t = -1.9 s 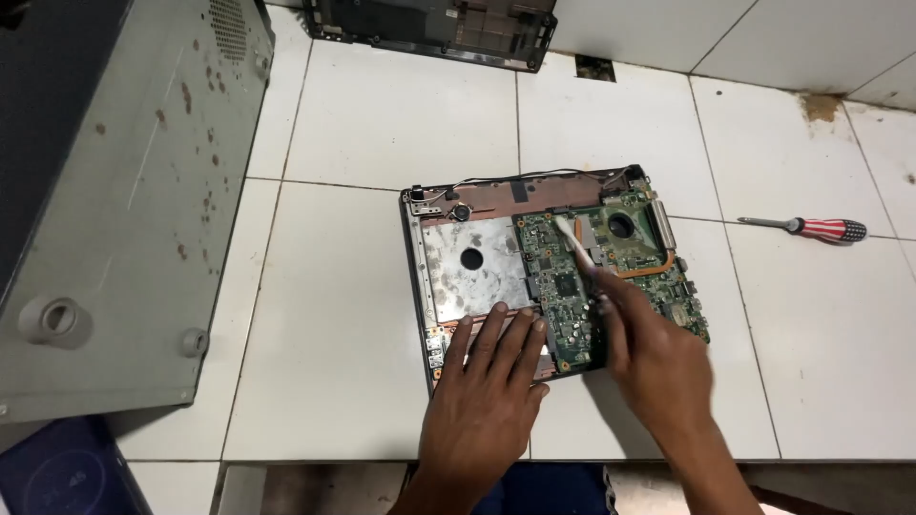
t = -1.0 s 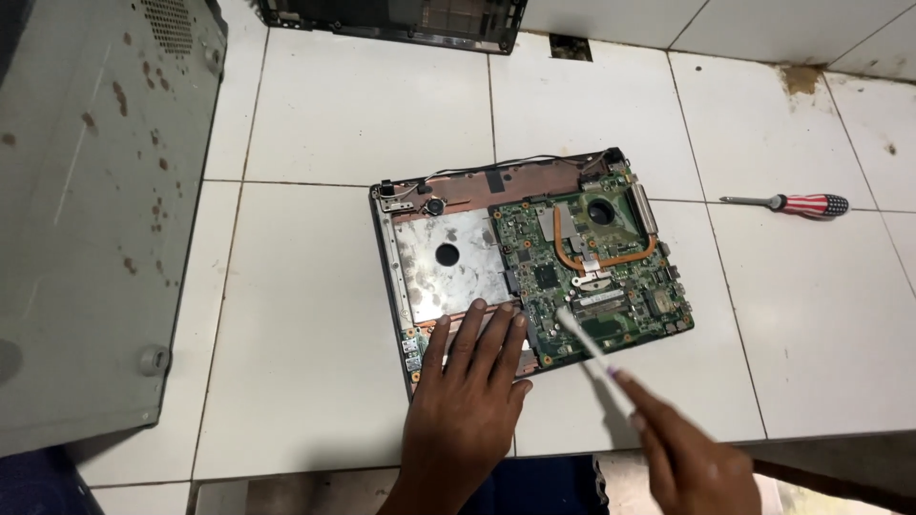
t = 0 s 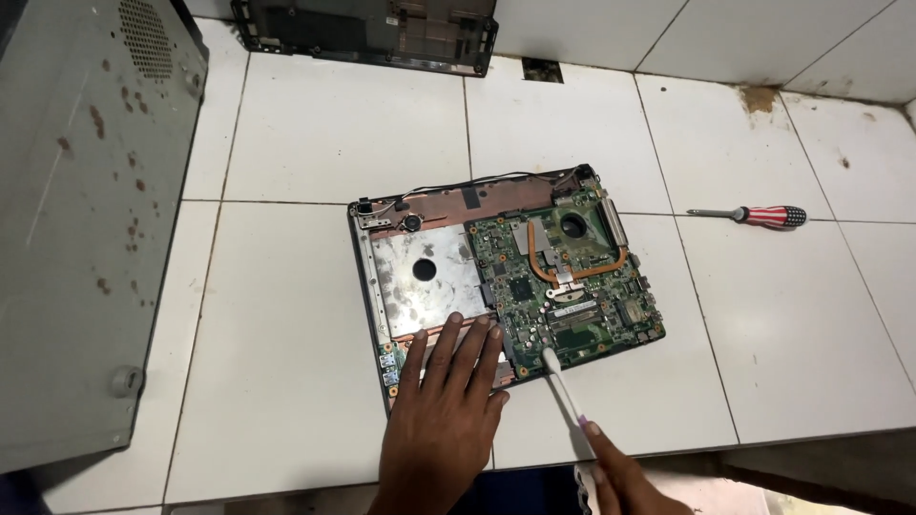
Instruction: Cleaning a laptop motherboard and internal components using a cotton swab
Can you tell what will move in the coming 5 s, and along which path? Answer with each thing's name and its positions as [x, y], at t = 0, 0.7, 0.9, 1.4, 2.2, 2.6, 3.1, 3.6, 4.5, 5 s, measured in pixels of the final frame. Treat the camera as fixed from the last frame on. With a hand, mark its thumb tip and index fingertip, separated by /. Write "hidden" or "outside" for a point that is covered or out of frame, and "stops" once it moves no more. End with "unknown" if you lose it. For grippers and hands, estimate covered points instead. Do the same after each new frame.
white and purple toothbrush: [580, 416] [567, 368] [642, 360] [608, 355] [644, 306] [656, 343] [640, 345] [665, 333] [681, 314] [683, 303]
right hand: [604, 468]/[595, 413] [590, 427]/[579, 381] [674, 414]/[660, 366] [641, 415]/[627, 367] [703, 337]/[659, 302] [704, 397]/[671, 345] [688, 419]/[653, 349] [720, 384]/[681, 336] [728, 347]/[695, 315] [734, 326]/[700, 300]

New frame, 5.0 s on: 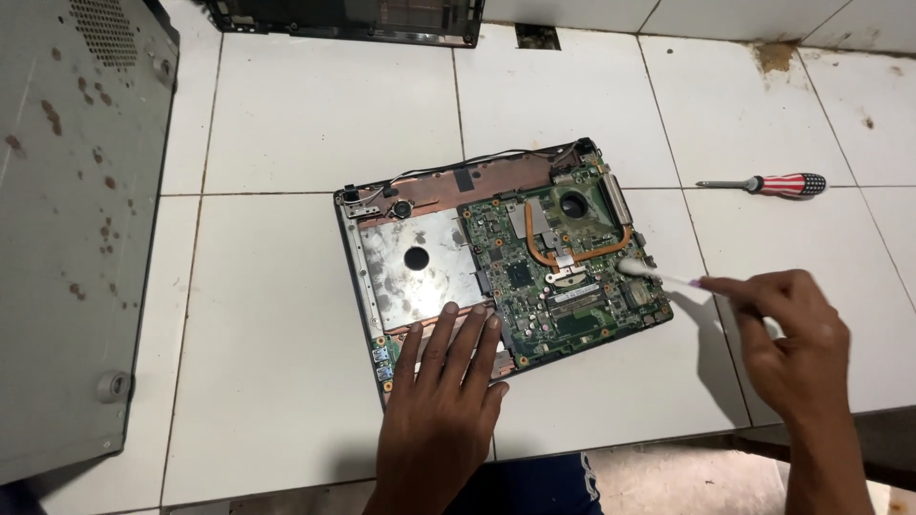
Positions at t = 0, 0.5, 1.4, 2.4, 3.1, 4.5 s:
white and purple toothbrush: [691, 282] [691, 267] [687, 284] [670, 361] [711, 331] [704, 294]
right hand: [746, 304]/[710, 278] [740, 273]/[706, 263] [734, 299]/[703, 280] [708, 403]/[681, 366] [738, 370]/[728, 329] [746, 313]/[718, 290]

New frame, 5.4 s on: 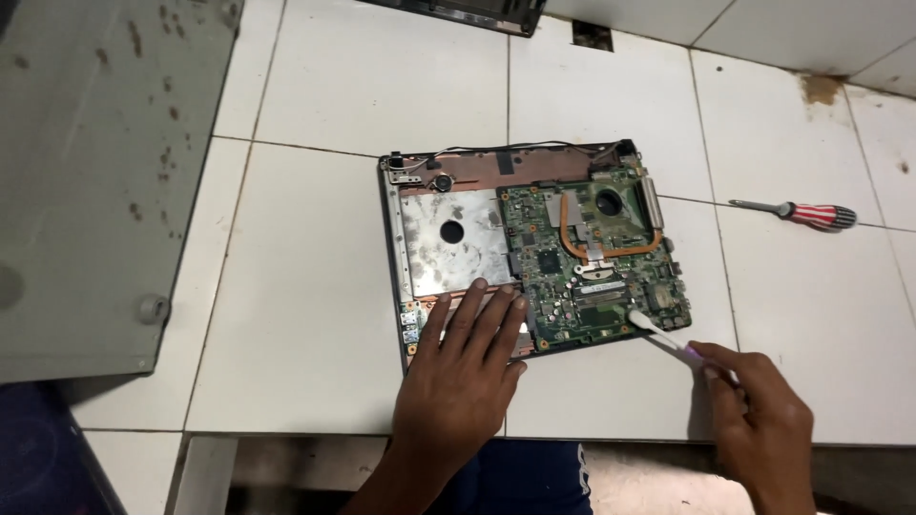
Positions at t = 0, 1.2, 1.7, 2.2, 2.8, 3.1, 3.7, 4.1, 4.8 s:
white and purple toothbrush: [687, 351] [593, 354] [573, 341] [540, 257] [562, 225] [567, 214] [560, 246] [502, 253] [527, 330]
left hand: [526, 363]/[524, 302] [528, 360]/[523, 297] [528, 363]/[523, 297] [513, 363]/[519, 304] [523, 364]/[521, 300] [524, 367]/[519, 300] [526, 367]/[519, 300] [514, 362]/[512, 321] [391, 325]/[384, 287]
right hand: [719, 376]/[698, 349] [606, 411]/[605, 351] [583, 392]/[581, 342] [548, 292]/[544, 248] [583, 257]/[570, 216] [578, 246]/[566, 206] [583, 285]/[565, 239] [515, 284]/[491, 240] [551, 383]/[534, 323]

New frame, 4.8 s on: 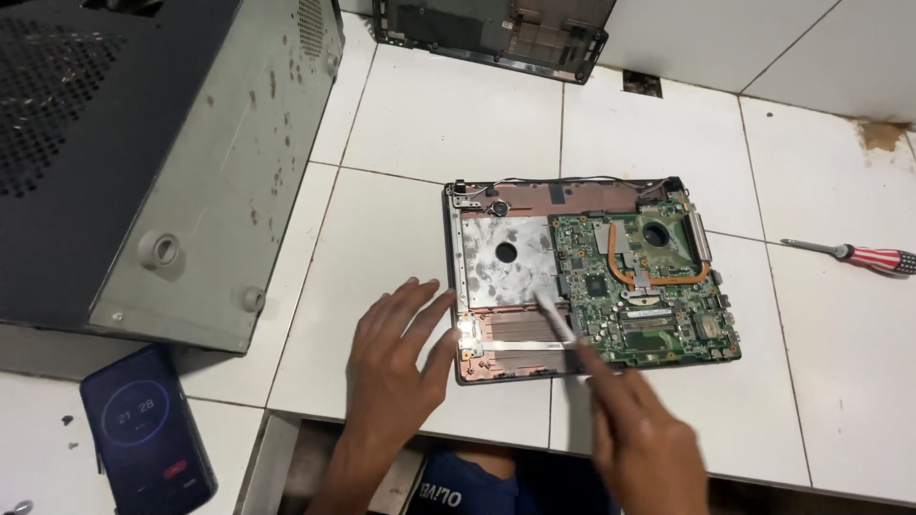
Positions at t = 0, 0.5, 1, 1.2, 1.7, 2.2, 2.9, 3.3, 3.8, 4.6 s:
white and purple toothbrush: [575, 348] [511, 361] [477, 399] [474, 390] [513, 387] [678, 420] [651, 385] [758, 385] [771, 388] [774, 368]
left hand: [453, 329]/[450, 295] [457, 335]/[460, 311] [435, 333]/[463, 312] [433, 336]/[461, 311] [450, 334]/[465, 311] [562, 364]/[566, 328] [562, 366]/[591, 323] [555, 356]/[588, 322] [572, 363]/[590, 322] [572, 365]/[591, 324]
right hand: [598, 401]/[583, 340] [536, 420]/[517, 362] [495, 448]/[482, 400] [510, 457]/[479, 385] [544, 448]/[520, 385] [694, 458]/[687, 412] [685, 405]/[652, 380] [787, 407]/[763, 377] [789, 402]/[775, 381] [804, 403]/[779, 367]

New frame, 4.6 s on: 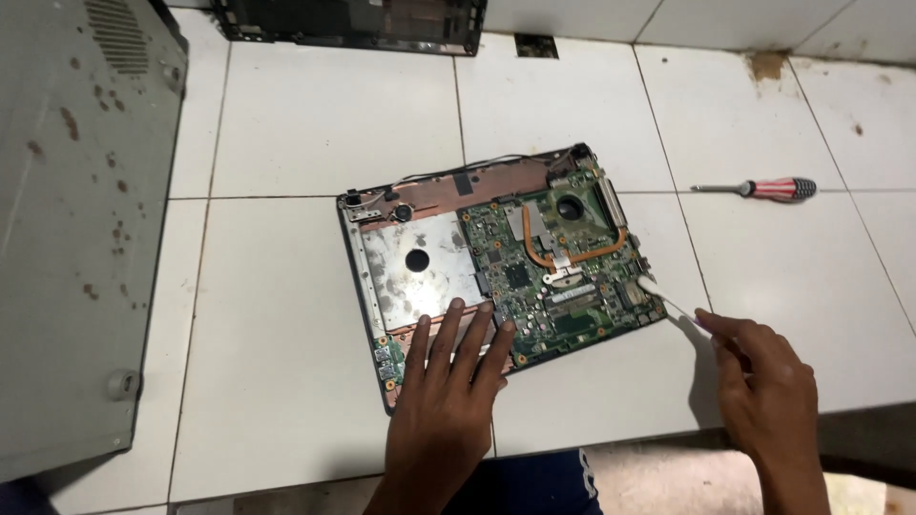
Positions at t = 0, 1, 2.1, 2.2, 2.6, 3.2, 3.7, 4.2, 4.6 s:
white and purple toothbrush: [698, 320] [661, 279] [703, 249] [700, 258] [702, 244] [699, 322] [692, 317] [678, 348] [639, 346]
right hand: [729, 350]/[702, 319] [684, 290]/[663, 278] [720, 251]/[711, 242] [719, 261]/[706, 251] [725, 250]/[713, 238] [715, 345]/[712, 315] [700, 323]/[697, 305] [697, 363]/[690, 343] [666, 367]/[654, 344]

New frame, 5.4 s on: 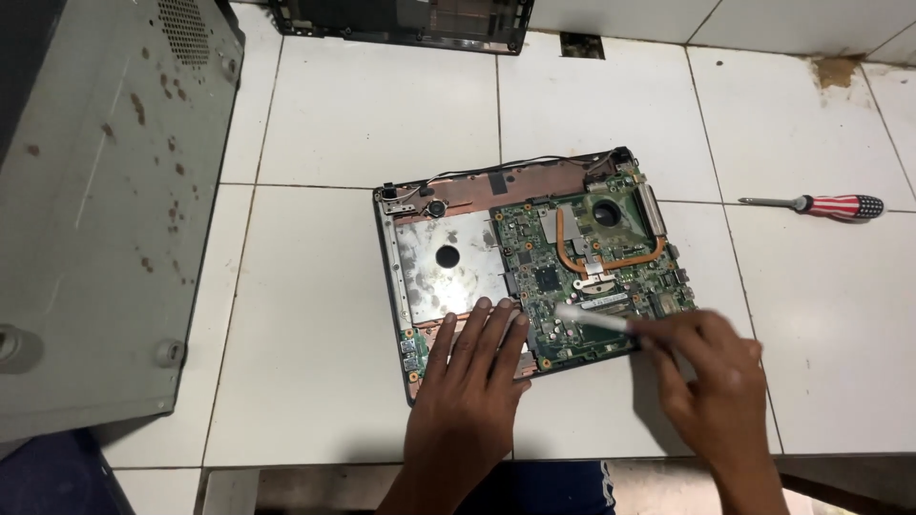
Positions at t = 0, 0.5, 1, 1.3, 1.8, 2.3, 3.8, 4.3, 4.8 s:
white and purple toothbrush: [627, 326] [621, 334] [608, 288] [586, 288] [531, 306] [518, 275] [647, 376] [641, 349] [615, 363]
right hand: [652, 348]/[635, 327] [658, 363]/[626, 338] [632, 311]/[613, 290] [601, 315]/[594, 285] [530, 365]/[538, 307] [530, 323]/[522, 276] [678, 422]/[662, 375] [670, 405]/[656, 353] [655, 424]/[631, 372]

